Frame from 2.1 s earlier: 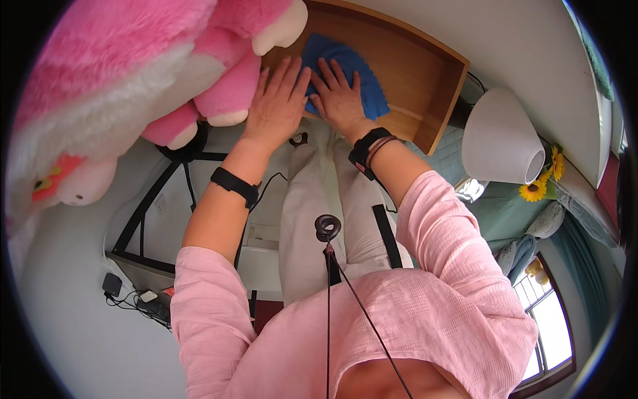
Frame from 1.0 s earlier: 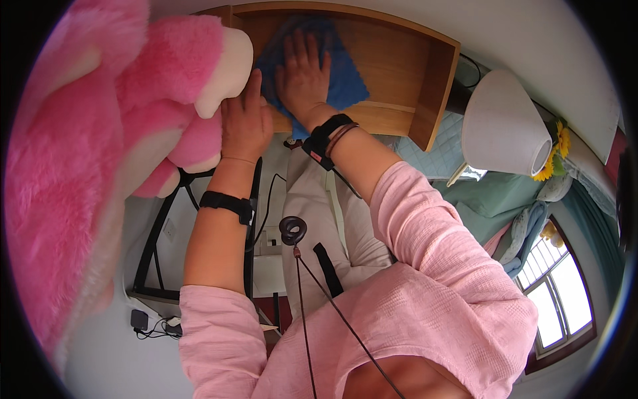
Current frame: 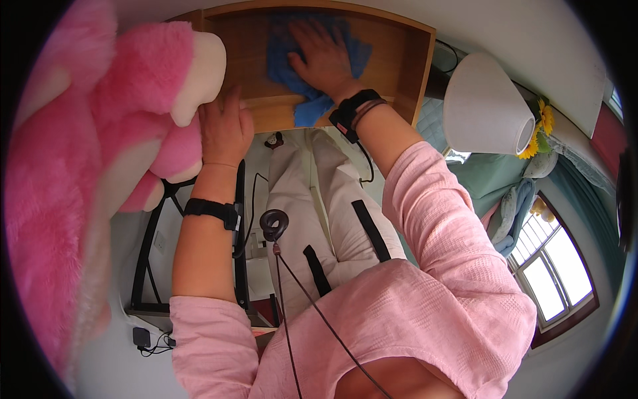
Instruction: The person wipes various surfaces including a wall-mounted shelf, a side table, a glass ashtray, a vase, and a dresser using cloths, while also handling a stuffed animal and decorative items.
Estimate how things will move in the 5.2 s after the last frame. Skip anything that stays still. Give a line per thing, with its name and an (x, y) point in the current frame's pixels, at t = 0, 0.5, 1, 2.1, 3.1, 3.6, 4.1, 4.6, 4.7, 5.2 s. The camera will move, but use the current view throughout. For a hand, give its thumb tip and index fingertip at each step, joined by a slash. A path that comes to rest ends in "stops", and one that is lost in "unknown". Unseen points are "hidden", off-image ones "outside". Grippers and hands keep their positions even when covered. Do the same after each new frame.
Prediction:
blue cleaning cloth: (317, 62) (299, 87) (341, 103) (399, 70) (301, 28) (235, 19) (226, 16) (357, 36) (373, 39) (384, 44)
right hand: (293, 55)/(293, 25) (267, 88)/(280, 61) (357, 117)/(352, 106) (419, 64)/(435, 52) (256, 25)/(249, 11) (247, 20)/(253, 4) (242, 51)/(227, 16) (397, 40)/(404, 21) (410, 43)/(425, 27) (422, 59)/(440, 49)

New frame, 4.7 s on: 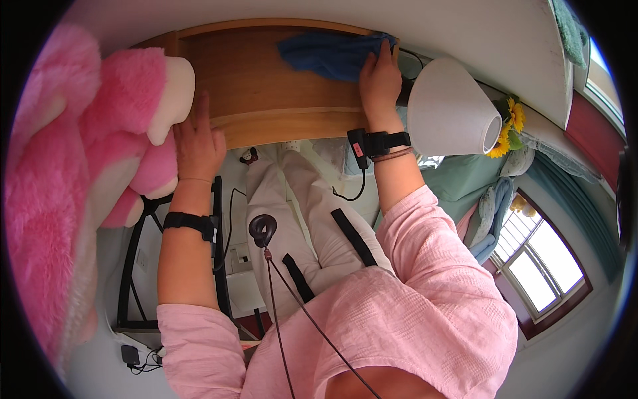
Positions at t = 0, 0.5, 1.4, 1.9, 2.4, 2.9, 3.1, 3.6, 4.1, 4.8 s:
blue cleaning cloth: (334, 54) (345, 58) (352, 132) (352, 91) (354, 145) (333, 103) (270, 113) (322, 100) (301, 91) (332, 76)
left hand: (209, 128)/(205, 92) (207, 129)/(203, 94) (204, 128)/(201, 93) (209, 125)/(207, 92) (215, 122)/(212, 90) (214, 127)/(210, 95) (210, 124)/(206, 93) (219, 119)/(209, 99) (215, 123)/(211, 105) (216, 124)/(213, 108)
right hand: (369, 55)/(384, 38) (382, 69)/(400, 58) (365, 126)/(376, 103) (365, 77)/(359, 71) (365, 139)/(362, 134) (334, 102)/(338, 83) (242, 124)/(240, 98) (297, 102)/(298, 79) (281, 97)/(283, 74) (314, 76)/(317, 58)

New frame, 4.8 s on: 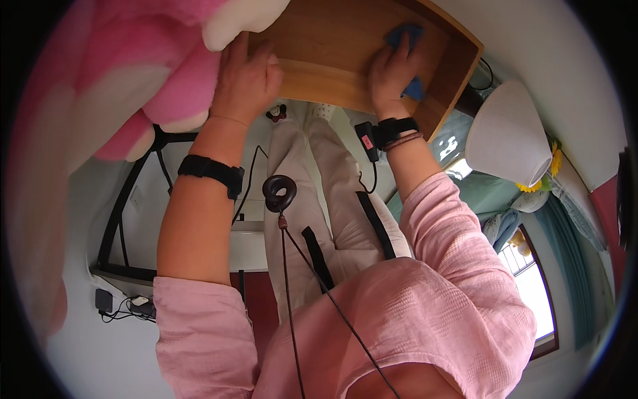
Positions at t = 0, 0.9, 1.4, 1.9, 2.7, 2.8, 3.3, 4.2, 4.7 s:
green cleaning cloth: hidden hidden hidden hidden hidden hidden (335, 46) (294, 6) (345, 20)
left hand: (272, 61)/(272, 43) (269, 60)/(268, 41) (272, 60)/(267, 41) (267, 60)/(265, 40) (248, 70)/(243, 47) (249, 69)/(243, 49) (249, 74)/(242, 57) (266, 78)/(241, 37) (269, 92)/(233, 41)
right hand: (387, 47)/(397, 31) (292, 95)/(295, 80) (275, 84)/(268, 94) (279, 90)/(267, 94) unknown

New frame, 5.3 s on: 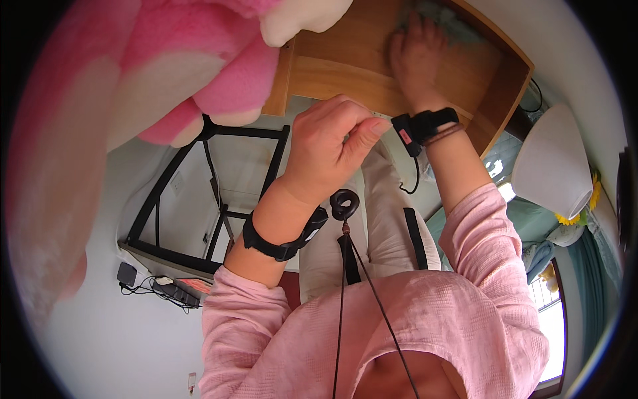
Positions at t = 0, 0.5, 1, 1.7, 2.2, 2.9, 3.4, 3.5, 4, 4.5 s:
green cleaning cloth: (439, 24) (462, 52) (405, 28) (432, 44) (401, 25) (367, 28) (397, 127) (390, 168) (426, 177) (439, 178)
left hand: (391, 126)/(364, 127) (411, 159)/(374, 141) (417, 183)/(382, 149) (382, 155)/(397, 122) (402, 171)/(406, 94) (386, 193)/(412, 129) (382, 231)/(398, 187) (381, 233)/(398, 195) (404, 235)/(420, 210) (417, 234)/(432, 211)
right hand: (404, 35)/(413, 15) (429, 65)/(439, 45) (381, 61)/(381, 34) (400, 77)/(411, 49) (370, 55)/(380, 27) (358, 46)/(363, 18) (407, 107)/(391, 98) (391, 163)/(375, 152) (413, 183)/(399, 178) (427, 184)/(414, 180)

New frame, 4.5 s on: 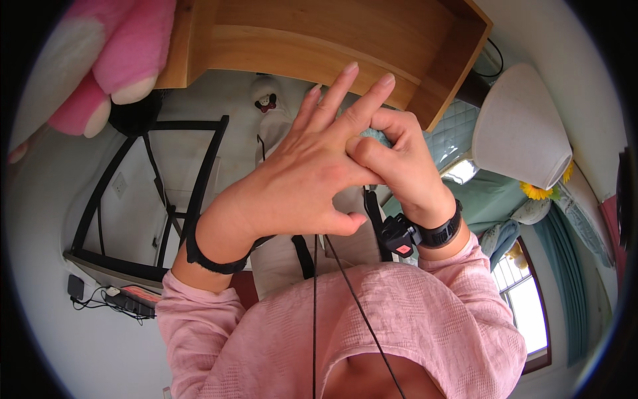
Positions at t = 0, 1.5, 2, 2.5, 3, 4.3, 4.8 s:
green cleaning cloth: (374, 138) (392, 163) (370, 100) (352, 24) (337, 31) (355, 0) (315, 2)
left hand: (353, 214)/(371, 183) (392, 224)/(418, 168) (374, 173)/(373, 92) (336, 164)/(279, 93) (259, 139)/(249, 123) (277, 80)/(270, 68) (284, 86)/(287, 85)
right hand: (357, 146)/(340, 143) (385, 127)/(372, 128) (400, 81)/(387, 77) (335, 47)/(339, 16) (332, 48)/(326, 22) (351, 20)/outside (347, 46)/(338, 11)

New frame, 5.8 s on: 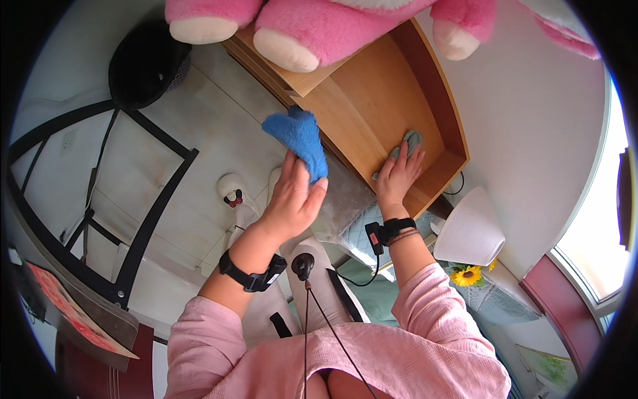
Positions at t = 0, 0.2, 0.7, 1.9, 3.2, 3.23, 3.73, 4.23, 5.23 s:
blue cleaning cloth: (298, 140) (326, 99) (370, 93) (316, 249) (223, 210) (222, 211) (239, 226) (236, 180) (225, 24)
green cleaning cloth: (404, 148) (405, 141) (403, 143) (300, 158) (248, 202) (247, 202) (240, 196) (266, 176) outside
pink stuffed animal: (349, 18) (349, 18) (349, 18) (349, 18) outside (409, 16) (457, 138) (452, 142) (452, 142)
left hand: (325, 181)/(318, 147) (350, 134)/(354, 109) (376, 137)/(393, 122) (304, 189)/(319, 158) (236, 195)/(239, 186) (235, 195)/(238, 187) (225, 194)/(229, 182) (262, 203)/(261, 171) (255, 27)/(244, 12)
right hand: (387, 160)/(402, 143) (384, 157)/(401, 138) (379, 159)/(396, 140) (309, 186)/(308, 161) (443, 23)/(470, 7) (454, 45)/(478, 30) (467, 184)/(476, 177) (378, 235)/(395, 207) (327, 6)/outside

